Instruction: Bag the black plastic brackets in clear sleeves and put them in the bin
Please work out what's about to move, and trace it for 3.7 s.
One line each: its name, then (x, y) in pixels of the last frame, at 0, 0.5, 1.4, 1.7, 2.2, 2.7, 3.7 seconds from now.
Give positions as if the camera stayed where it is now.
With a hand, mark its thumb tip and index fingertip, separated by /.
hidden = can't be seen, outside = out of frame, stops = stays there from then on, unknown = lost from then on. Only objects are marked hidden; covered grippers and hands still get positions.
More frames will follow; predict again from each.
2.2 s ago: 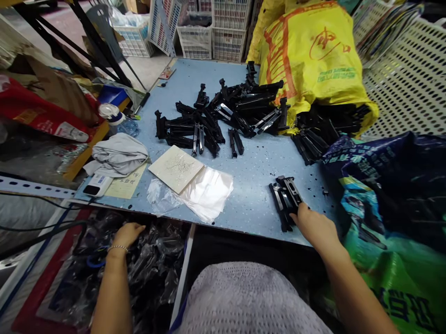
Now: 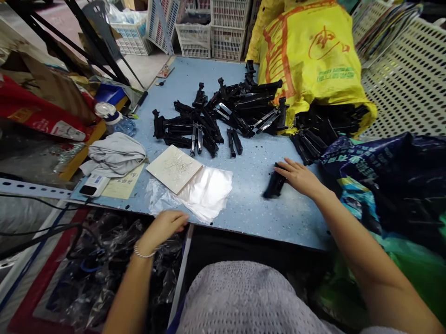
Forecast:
black plastic bracket: (275, 183) (254, 166) (216, 196) (215, 192) (195, 194) hidden hidden
black plastic bracket: (234, 142) (234, 142) (234, 142) (234, 142) (234, 142) (234, 142) (236, 157)
clear plastic sleeve: hidden (214, 189) (198, 182) (212, 186) (194, 189) hidden hidden
left hand: (188, 216)/(188, 221) (215, 186)/(211, 188) (206, 202)/(213, 186) (204, 207)/(212, 193) (211, 223)/(218, 207) (155, 235)/(157, 225) (237, 152)/(231, 143)
right hand: (286, 176)/(274, 170) (257, 178)/(250, 178) (229, 198)/(220, 189) (223, 201)/(225, 183) (213, 215)/(210, 209) (206, 222)/(202, 220) (244, 156)/(242, 165)

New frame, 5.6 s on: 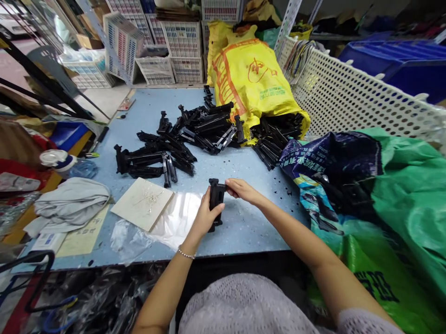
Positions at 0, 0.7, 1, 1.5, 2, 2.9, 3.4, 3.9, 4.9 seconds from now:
black plastic bracket: (216, 202) (254, 218) stops
black plastic bracket: hidden (212, 165) (207, 175) (202, 183) (230, 213) (245, 218) stops
black plastic bracket: hidden hidden (215, 154) (215, 154) (215, 153) (200, 186) (219, 219) (224, 218) (224, 218)
black plastic bracket: hidden (235, 131) (235, 131) (235, 131) (235, 131) (235, 131) (235, 130) (209, 184) (215, 223)
left hand: (225, 205)/(215, 187) (208, 175)/(214, 173) (211, 179)/(213, 172) (207, 188)/(202, 175) (225, 210)/(224, 207) (202, 184)/(203, 179) (222, 211)/(213, 197) (214, 186)/(205, 174) (213, 210)/(206, 203)
right hand: (225, 178)/(227, 189) (220, 181)/(218, 182) (222, 171)/(222, 179) (215, 200)/(221, 207) (211, 155)/(218, 154) (210, 208)/(217, 217) (238, 144)/(241, 134) (216, 180)/(218, 177) (229, 149)/(231, 145)

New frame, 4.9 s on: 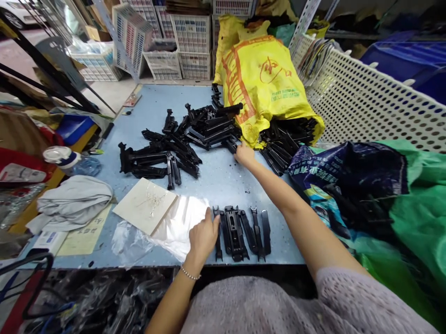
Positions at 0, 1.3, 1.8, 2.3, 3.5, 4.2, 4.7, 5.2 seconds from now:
black plastic bracket: (219, 233) (225, 228) (225, 228) (225, 228) (225, 228) (225, 228) (225, 228) (221, 224)
black plastic bracket: (231, 146) (242, 282) (220, 235) (217, 235) (190, 210) (181, 236) hidden hidden
left hand: (217, 218)/(209, 209) (237, 277)/(230, 252) (220, 225)/(220, 224) (195, 231)/(195, 232) (181, 227)/(186, 220) (191, 264)/(198, 238) (134, 299)/(131, 311) (191, 225)/(189, 231)

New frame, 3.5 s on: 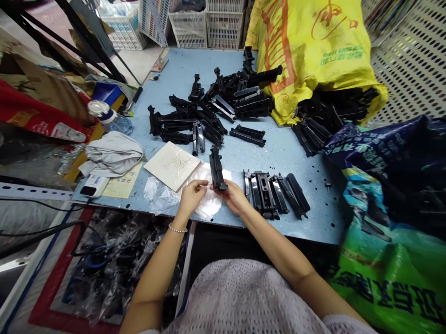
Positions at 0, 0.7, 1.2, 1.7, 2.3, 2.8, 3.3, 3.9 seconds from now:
black plastic bracket: (266, 195) (266, 195) (266, 195) (266, 195) (266, 195) (266, 195) (269, 194) (239, 165)
black plastic bracket: (251, 190) (251, 190) (251, 190) (247, 188) (225, 194) (198, 196) hidden hidden
black plastic bracket: (217, 170) (209, 190) hidden hidden hidden hidden hidden hidden
clear plastic sleeve: hidden hidden hidden (212, 187) (209, 190) (197, 192) hidden hidden
left hand: (205, 188)/(209, 183) (215, 217)/(225, 195) (161, 240)/(158, 248) (214, 188)/(211, 193) (199, 189)/(204, 174) (206, 229)/(224, 212) (181, 245)/(180, 252) (214, 187)/(212, 189)
right hand: (218, 184)/(217, 183) (216, 201)/(216, 208) (260, 202)/(259, 202) (259, 197)/(253, 183) (229, 203)/(223, 199) (215, 213)/(211, 208) (270, 184)/(256, 179) (241, 175)/(234, 178)

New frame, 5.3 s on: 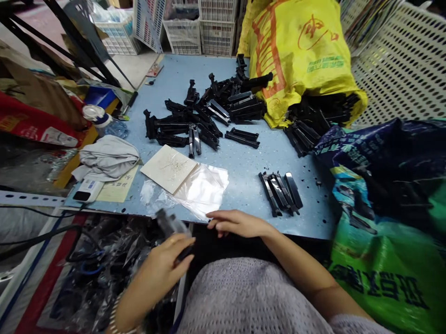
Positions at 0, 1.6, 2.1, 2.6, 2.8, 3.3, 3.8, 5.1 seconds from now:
black plastic bracket: (291, 191) (291, 191) (291, 191) (290, 199) (269, 234) hidden hidden (246, 221)
black plastic bracket: (275, 193) (226, 185) (198, 199) hidden hidden hidden hidden hidden
clear plastic sleeve: hidden (207, 191) (195, 194) hidden hidden hidden hidden hidden
left hand: (190, 248)/(197, 236) (197, 188)/(205, 177) (210, 233)/(224, 210) (175, 267)/(173, 270) (198, 217)/(197, 227) (218, 192)/(220, 190) (213, 190)/(213, 188) (209, 192)/(215, 189)
right hand: (220, 221)/(211, 217) (229, 193)/(224, 184) (210, 215)/(202, 208) (298, 186)/(277, 178) (290, 195)/(271, 184) (246, 237)/(239, 225) (233, 250)/(231, 249) (248, 216)/(239, 209)

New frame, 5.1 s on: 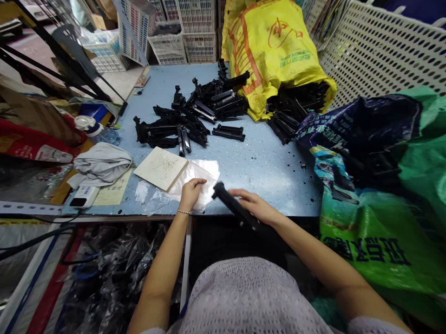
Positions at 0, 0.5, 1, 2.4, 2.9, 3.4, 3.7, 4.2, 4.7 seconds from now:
black plastic bracket: (236, 206) (217, 186) (218, 180) (149, 193) hidden hidden hidden hidden hidden
black plastic bracket: (229, 133) (229, 133) (229, 133) (229, 133) (229, 133) (226, 131) (225, 144) (226, 171) (222, 170)
clear plastic sleeve: (202, 182) (201, 181) (201, 182) (146, 190) hidden hidden hidden hidden hidden
left hand: (200, 185)/(206, 182) (190, 184)/(197, 177) (188, 184)/(196, 175) (157, 202)/(158, 199) (185, 259)/(182, 251) (193, 239)/(188, 245) (209, 168)/(205, 159) (232, 166)/(218, 148) (219, 153)/(233, 163)
right hand: (236, 200)/(227, 195) (218, 180)/(213, 178) (222, 175)/(215, 168) (197, 203)/(183, 196) (211, 200)/(204, 199) (234, 134)/(231, 125) (227, 151)/(227, 148) (231, 148)/(234, 159) (226, 183)/(230, 187)

